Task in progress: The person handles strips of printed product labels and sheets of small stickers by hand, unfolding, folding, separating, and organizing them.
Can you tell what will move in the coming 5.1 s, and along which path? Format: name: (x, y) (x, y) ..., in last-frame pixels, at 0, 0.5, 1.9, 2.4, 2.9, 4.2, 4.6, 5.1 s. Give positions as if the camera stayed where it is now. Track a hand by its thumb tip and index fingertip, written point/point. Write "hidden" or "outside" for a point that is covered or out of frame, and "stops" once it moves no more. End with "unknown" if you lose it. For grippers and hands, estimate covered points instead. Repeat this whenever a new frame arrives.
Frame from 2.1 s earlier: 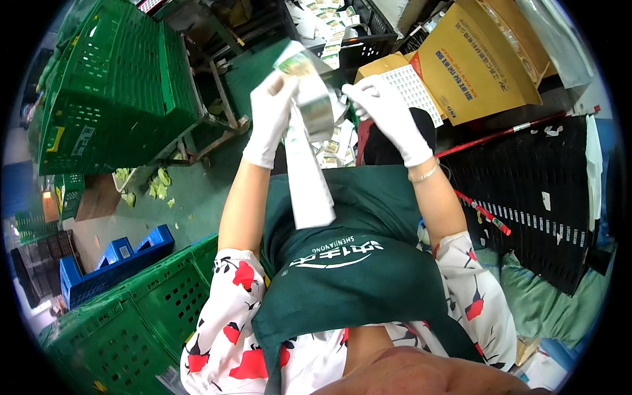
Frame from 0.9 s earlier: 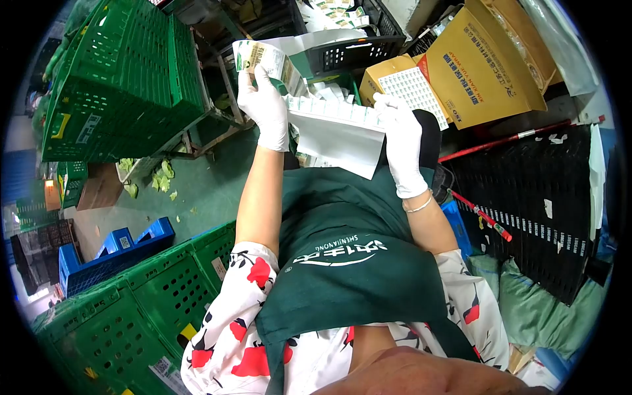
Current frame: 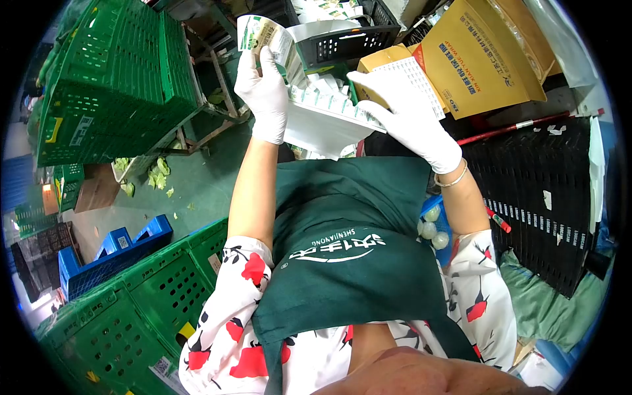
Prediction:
long strip of green and white product labels: (271, 41) (264, 47) (332, 85) (338, 83) (329, 76) (310, 71) (289, 56) (290, 56)
mostly empty white sticker sheet: (326, 120) (324, 115) (311, 182) (314, 183) (315, 182) (321, 166) (329, 150) (315, 140)
left hand: (266, 50)/(261, 41) (262, 51)/(259, 42) (331, 88)/(336, 82) (336, 89)/(341, 80) (325, 79)/(331, 72) (306, 68)/(306, 57) (277, 53)/(277, 48) (280, 53)/(272, 44)
right hand: (370, 108)/(358, 80) (373, 126)/(360, 100) (341, 78)/(352, 81) (348, 74)/(356, 64) (356, 87)/(359, 77) (339, 98)/(347, 78) (321, 139)/(319, 117) (314, 128)/(303, 111)

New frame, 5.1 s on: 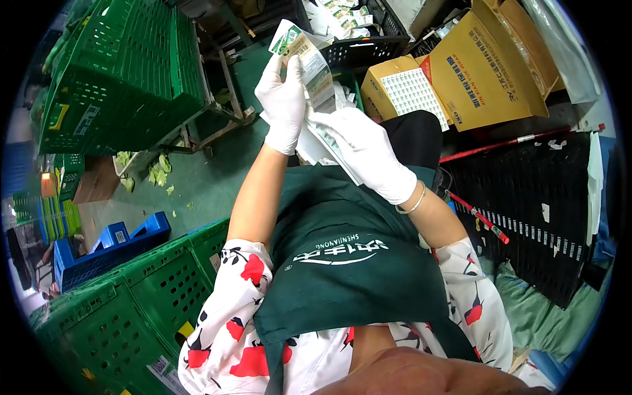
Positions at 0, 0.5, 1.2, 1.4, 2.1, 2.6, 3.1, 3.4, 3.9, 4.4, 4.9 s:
long strip of green and white product labels: (307, 61) (348, 102) (346, 90) (342, 92) (336, 101) (340, 88) (339, 89) (346, 92) (326, 64) (318, 60) (318, 61)
mostly empty white sticker sheet: (328, 146) (311, 177) (321, 173) (324, 177) (324, 173) (320, 178) (316, 178) (317, 179) (340, 162) (345, 150) (328, 157)
left hand: (298, 58)/(290, 48) (343, 102)/(349, 85) (347, 105)/(347, 96) (343, 94)/(345, 90) (331, 85)/(335, 84) (345, 98)/(344, 93) (338, 93)/(343, 83) (342, 102)/(348, 90) (315, 63)/(318, 53) (309, 66)/(311, 56) (312, 67)/(312, 57)
right hand: (328, 135)/(318, 117) (373, 85)/(366, 97) (353, 91)/(362, 87) (355, 101)/(356, 106) (348, 106)/(352, 107) (351, 78)/(369, 61) (374, 85)/(375, 66) (353, 80)/(363, 61) (325, 128)/(328, 119) (331, 119)/(330, 96) (335, 112)/(336, 102)

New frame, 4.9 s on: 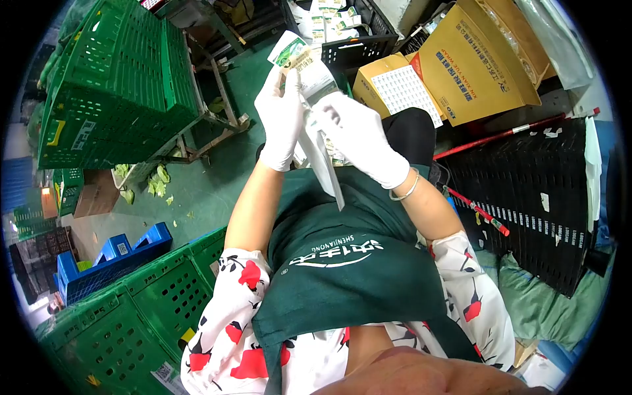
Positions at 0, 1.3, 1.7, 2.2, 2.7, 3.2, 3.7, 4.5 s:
long strip of green and white product labels: (302, 65) (321, 100) (323, 87) (316, 70) (320, 94) (326, 84) (330, 90) (365, 74)
mostly empty white sticker sheet: (321, 160) (306, 173) (301, 173) (309, 166) (576, 91) (592, 179) (593, 164) (593, 164)
full sheet of small green stickers: (406, 93) (406, 93) (406, 93) (406, 93) (406, 93) (406, 93) (406, 103) (376, 96)
left hand: (297, 72)/(296, 62) (305, 78)/(315, 74) (323, 93)/(326, 84) (299, 72)/(299, 69) (294, 71)/(298, 71) (302, 83)/(304, 88) (304, 90)/(279, 72) (342, 89)/(357, 100)
right hand: (322, 114)/(321, 105) (333, 96)/(345, 49) (341, 78)/(341, 73) (327, 162)/(329, 137) (598, 168)/(594, 158) unknown

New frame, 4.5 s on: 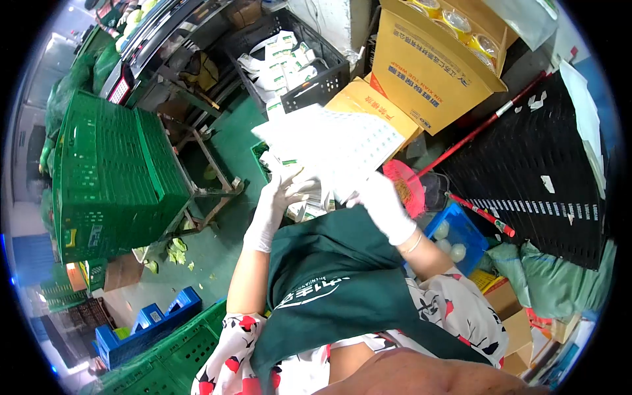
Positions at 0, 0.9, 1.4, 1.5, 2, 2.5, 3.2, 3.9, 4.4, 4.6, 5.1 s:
long strip of green and white product labels: (278, 163) (242, 164) (238, 186) (233, 185) (233, 198) (242, 198) (272, 204) (295, 147) (268, 202) (260, 182) (263, 182)
full sheet of small green stickers: (331, 146) (274, 202) (279, 215) (281, 216) (280, 236) (278, 242) (291, 223) (268, 221) (281, 258) (283, 249) (285, 251)
left hand: (276, 172)/(302, 168) (218, 214)/(228, 205) (255, 224)/(240, 198) (259, 231)/(247, 205) (252, 236)/(254, 234) (256, 233)/(256, 234) (262, 247)/(262, 237) (228, 232)/(236, 228) (249, 198)/(261, 183) (257, 205)/(257, 182) (264, 214)/(261, 187)
right hand: (356, 181)/(348, 177) (290, 195)/(282, 176) (277, 216)/(272, 200) (279, 213)/(275, 198) (289, 214)/(285, 200) (284, 222)/(254, 223) (297, 175)/(306, 202) (303, 127)/(295, 140) (268, 213)/(285, 223) (280, 161)/(283, 185) (260, 182)/(271, 171)

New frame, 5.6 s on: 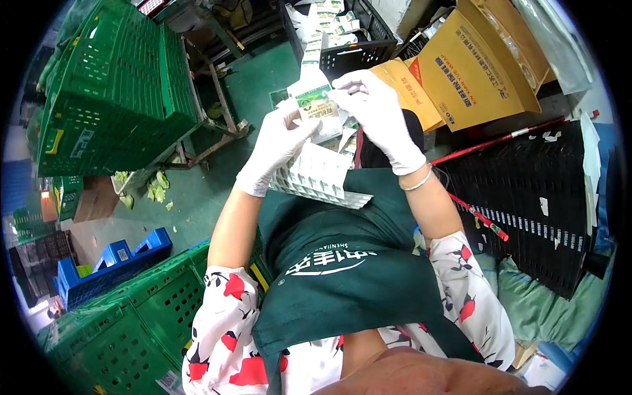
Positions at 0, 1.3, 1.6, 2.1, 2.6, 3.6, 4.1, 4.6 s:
long strip of green and white product labels: (317, 107) (315, 102) (324, 109) (313, 76) (266, 85) (275, 77) (304, 98) (320, 132)
full sheet of small green stickers: (314, 176) (312, 175) (316, 178) (324, 167) (314, 138) (311, 160) (301, 209) (297, 200)
left hand: (318, 124)/(318, 107) (314, 114)/(318, 102) (322, 124)/(325, 110) (320, 103)/(318, 89) (264, 101)/(260, 85) (276, 90)/(272, 77) (293, 92)/(296, 105) (301, 98)/(311, 103)
right hand: (334, 98)/(336, 88) (347, 108)/(344, 89) (330, 99)/(328, 76) (324, 136)/(324, 121) (350, 128)/(344, 121) (328, 145)/(305, 122) (364, 77)/(352, 98) (329, 120)/(340, 138)

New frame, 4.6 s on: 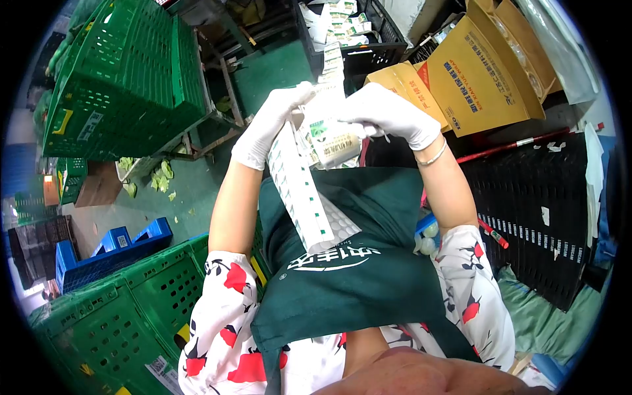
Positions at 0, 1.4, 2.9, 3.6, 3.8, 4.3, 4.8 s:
long strip of green and white product labels: (328, 123) (329, 95) (327, 86) (300, 60) (301, 55) (322, 73) (328, 92)
full sheet of small green stickers: (301, 190) (310, 188) (317, 181) (336, 153) (333, 154) (323, 168) (305, 168)
left hand: (311, 90)/(320, 96) (324, 104)/(329, 94) (322, 93)/(326, 79) (285, 59)/(284, 46) (291, 61)/(289, 47) (307, 66)/(316, 62) (316, 76)/(320, 68)
right hand: (337, 111)/(347, 130) (338, 82)/(348, 74) (349, 69)/(367, 38) (317, 118)/(318, 104) (316, 109)/(321, 87) (345, 68)/(371, 33) (367, 72)/(359, 56)

